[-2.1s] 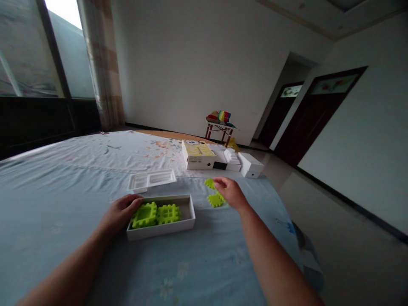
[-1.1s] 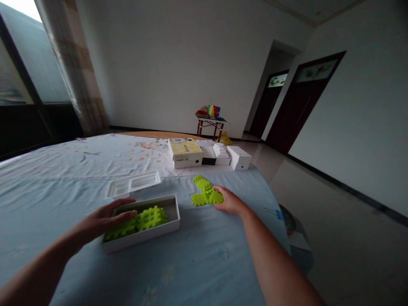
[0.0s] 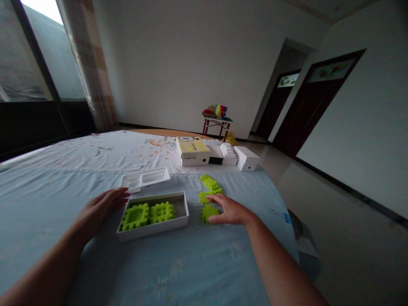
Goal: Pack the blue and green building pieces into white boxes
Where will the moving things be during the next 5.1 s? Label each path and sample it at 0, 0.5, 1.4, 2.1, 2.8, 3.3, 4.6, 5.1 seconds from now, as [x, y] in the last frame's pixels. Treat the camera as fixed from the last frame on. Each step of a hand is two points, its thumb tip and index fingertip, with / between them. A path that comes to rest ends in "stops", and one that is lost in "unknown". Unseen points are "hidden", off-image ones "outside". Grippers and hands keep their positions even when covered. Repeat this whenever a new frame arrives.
green square building piece: [210, 214] [209, 215] [174, 187] [141, 198] [140, 203] hidden hidden hidden
green lattice building piece: [163, 212] [163, 212] [163, 212] [163, 212] [163, 212] [171, 214] hidden hidden
left hand: [120, 190]/[126, 191] [122, 190]/[128, 193] [134, 194]/[138, 196] [132, 195]/[140, 197] [136, 198]/[140, 204] stops
right hand: [210, 223]/[205, 198] [210, 220]/[208, 208] [171, 196]/[176, 185] [140, 205]/[142, 195] [150, 202]/[145, 202] [149, 200]/[141, 203] [144, 217]/[144, 207] [142, 217]/[140, 215]

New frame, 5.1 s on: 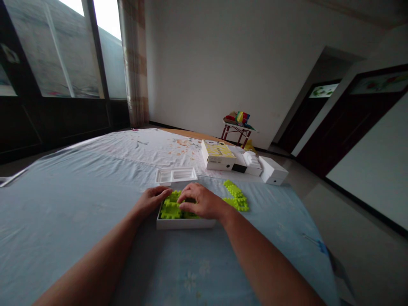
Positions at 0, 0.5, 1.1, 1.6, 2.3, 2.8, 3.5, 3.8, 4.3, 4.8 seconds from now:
green lattice building piece: hidden [202, 209] [203, 209] [199, 208] [198, 208] [190, 210] stops
green square building piece: hidden hidden hidden hidden hidden hidden [240, 198] [244, 199] [233, 203] [229, 203]
right hand: [180, 209]/[178, 206] [200, 192]/[198, 192] [205, 203]/[206, 196] [200, 214]/[202, 203] [193, 217]/[196, 203] [188, 205]/[190, 191] [240, 206]/[241, 195] [247, 207]/[247, 190] [231, 205]/[234, 197] [227, 209]/[233, 203]

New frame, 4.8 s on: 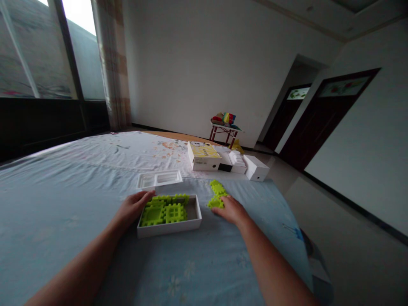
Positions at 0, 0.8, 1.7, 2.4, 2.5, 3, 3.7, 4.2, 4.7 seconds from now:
green square building piece: [215, 203] [213, 204] [182, 199] [186, 206] [186, 206] [186, 206] [186, 206] [186, 204] [187, 200]
small stack of green building pieces: hidden hidden hidden [228, 198] [227, 198] [234, 187] [216, 188] [225, 194] [225, 195]
left hand: [156, 192]/[157, 197] [156, 192]/[158, 198] [156, 192]/[158, 200] [158, 193]/[159, 197] [158, 193]/[159, 197] [157, 193]/[158, 196] [157, 193]/[159, 197] [185, 199]/[186, 196] [190, 196]/[190, 197]
right hand: [213, 210]/[219, 202] [212, 211]/[211, 199] [178, 203]/[171, 191] [227, 191]/[227, 186] [226, 195]/[228, 188] [231, 191]/[234, 182] [216, 195]/[219, 184] [226, 202]/[228, 190] [225, 202]/[226, 189]

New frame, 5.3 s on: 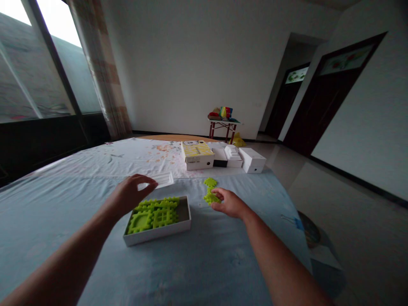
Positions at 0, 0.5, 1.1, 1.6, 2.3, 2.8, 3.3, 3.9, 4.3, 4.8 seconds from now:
small stack of green building pieces: [212, 198] [207, 211] [209, 206] [210, 203] [182, 202] [176, 212] stops
green lattice building piece: hidden [212, 192] [212, 192] [212, 192] [212, 192] [212, 192] [211, 194] [211, 195] [205, 188] [178, 205]
left hand: [157, 185]/[155, 185] [124, 202]/[123, 204] [127, 204]/[126, 205] [127, 203]/[127, 204] [128, 204]/[129, 206] stops
right hand: [212, 206]/[211, 192] [209, 215]/[207, 204] [209, 212]/[208, 203] [215, 200]/[213, 200] [187, 204]/[183, 189] [176, 213]/[176, 202] [180, 200]/[184, 191] [211, 199]/[211, 194] [210, 182]/[210, 185] [179, 197]/[180, 198]

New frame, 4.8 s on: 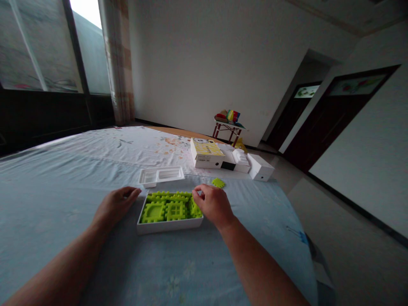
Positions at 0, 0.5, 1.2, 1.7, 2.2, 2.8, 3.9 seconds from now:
green square building piece: [218, 183] [218, 183] [216, 183] [214, 183] [210, 185] [188, 193] [188, 196]
right hand: [195, 192]/[195, 193] [195, 204]/[197, 207] [209, 186]/[208, 184] [216, 188]/[216, 184] [217, 182]/[214, 181] [193, 190]/[190, 189] [193, 191]/[190, 192]

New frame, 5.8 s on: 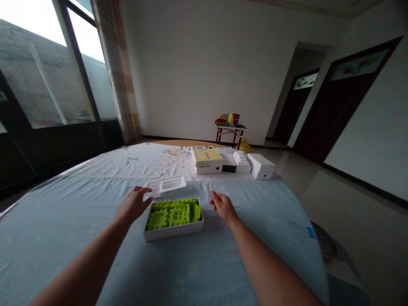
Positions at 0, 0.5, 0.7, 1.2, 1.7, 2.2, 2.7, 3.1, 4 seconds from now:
white plastic insert tray: [164, 185] [155, 171] [155, 167] [176, 182] [178, 188] [179, 209] [176, 209] stops
left hand: [152, 197]/[152, 192] [140, 181]/[139, 182] [134, 175]/[137, 176] [163, 190]/[164, 192] [182, 200]/[184, 214] [153, 190]/[157, 194] [160, 197]/[159, 205] [160, 199]/[161, 204] [161, 198]/[164, 205]
right hand: [212, 192]/[211, 204] [212, 192]/[211, 201] [213, 188]/[210, 191] [203, 189]/[202, 181] [187, 215]/[197, 183] [202, 228]/[197, 194] [200, 225]/[195, 191] [199, 224]/[192, 192] [193, 221]/[192, 192]

